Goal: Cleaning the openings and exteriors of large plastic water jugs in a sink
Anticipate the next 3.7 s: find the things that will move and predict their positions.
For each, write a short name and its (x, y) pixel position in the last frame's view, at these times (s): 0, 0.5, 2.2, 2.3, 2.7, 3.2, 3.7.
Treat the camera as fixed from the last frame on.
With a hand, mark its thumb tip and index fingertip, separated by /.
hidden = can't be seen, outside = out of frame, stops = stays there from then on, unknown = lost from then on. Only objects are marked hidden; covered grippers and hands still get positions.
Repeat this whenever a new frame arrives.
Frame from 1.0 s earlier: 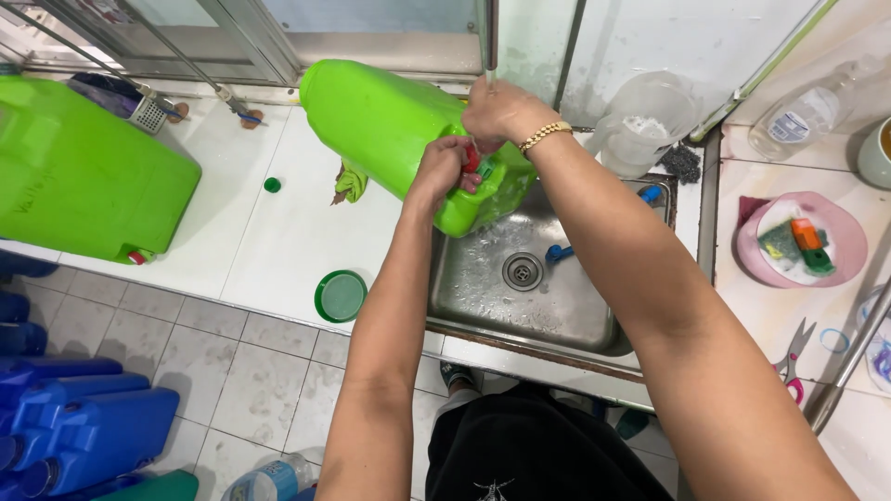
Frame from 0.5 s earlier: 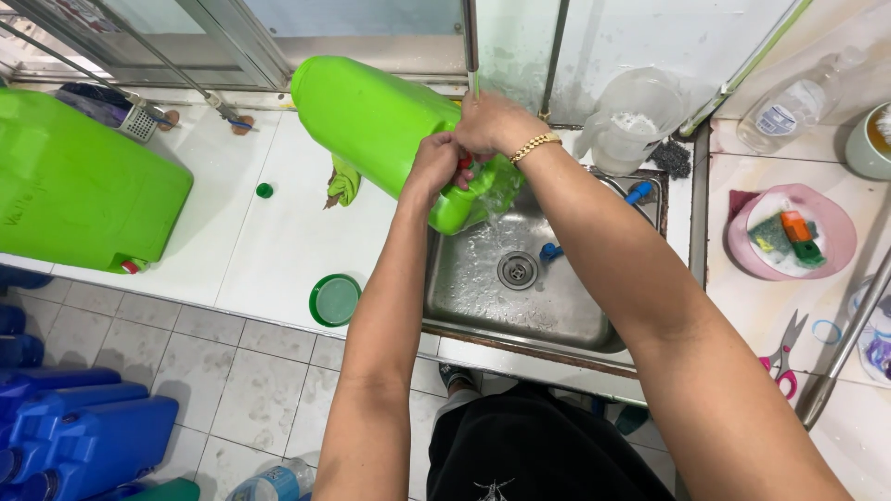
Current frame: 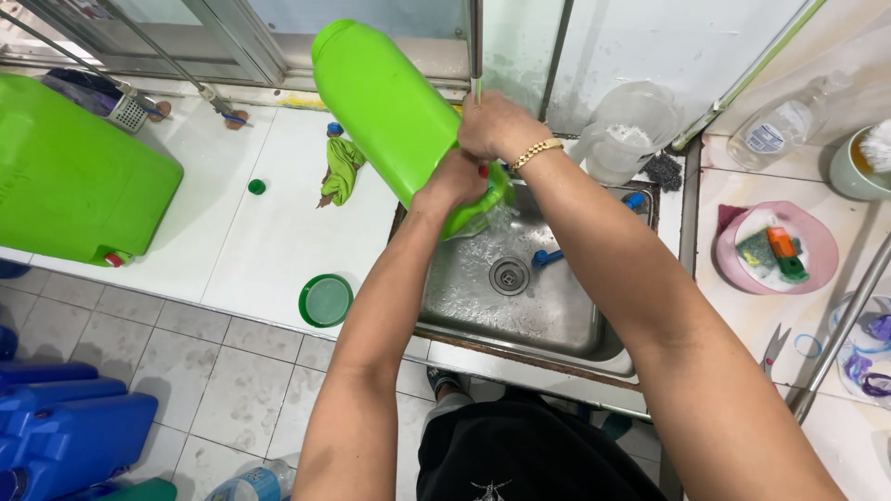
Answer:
lime green plastic water jug with red spigot: (404, 122) (416, 162) hidden (390, 199) (377, 186) (389, 173) (432, 129)
left hand: (473, 175)/(479, 185) (490, 258)/(492, 252) unknown
right hand: (486, 135)/(478, 125) (445, 189)/(460, 190) (500, 204)/(488, 215) (493, 199)/(488, 214) (462, 218)/(454, 227) (461, 199)/(454, 204) (521, 139)/(510, 157)

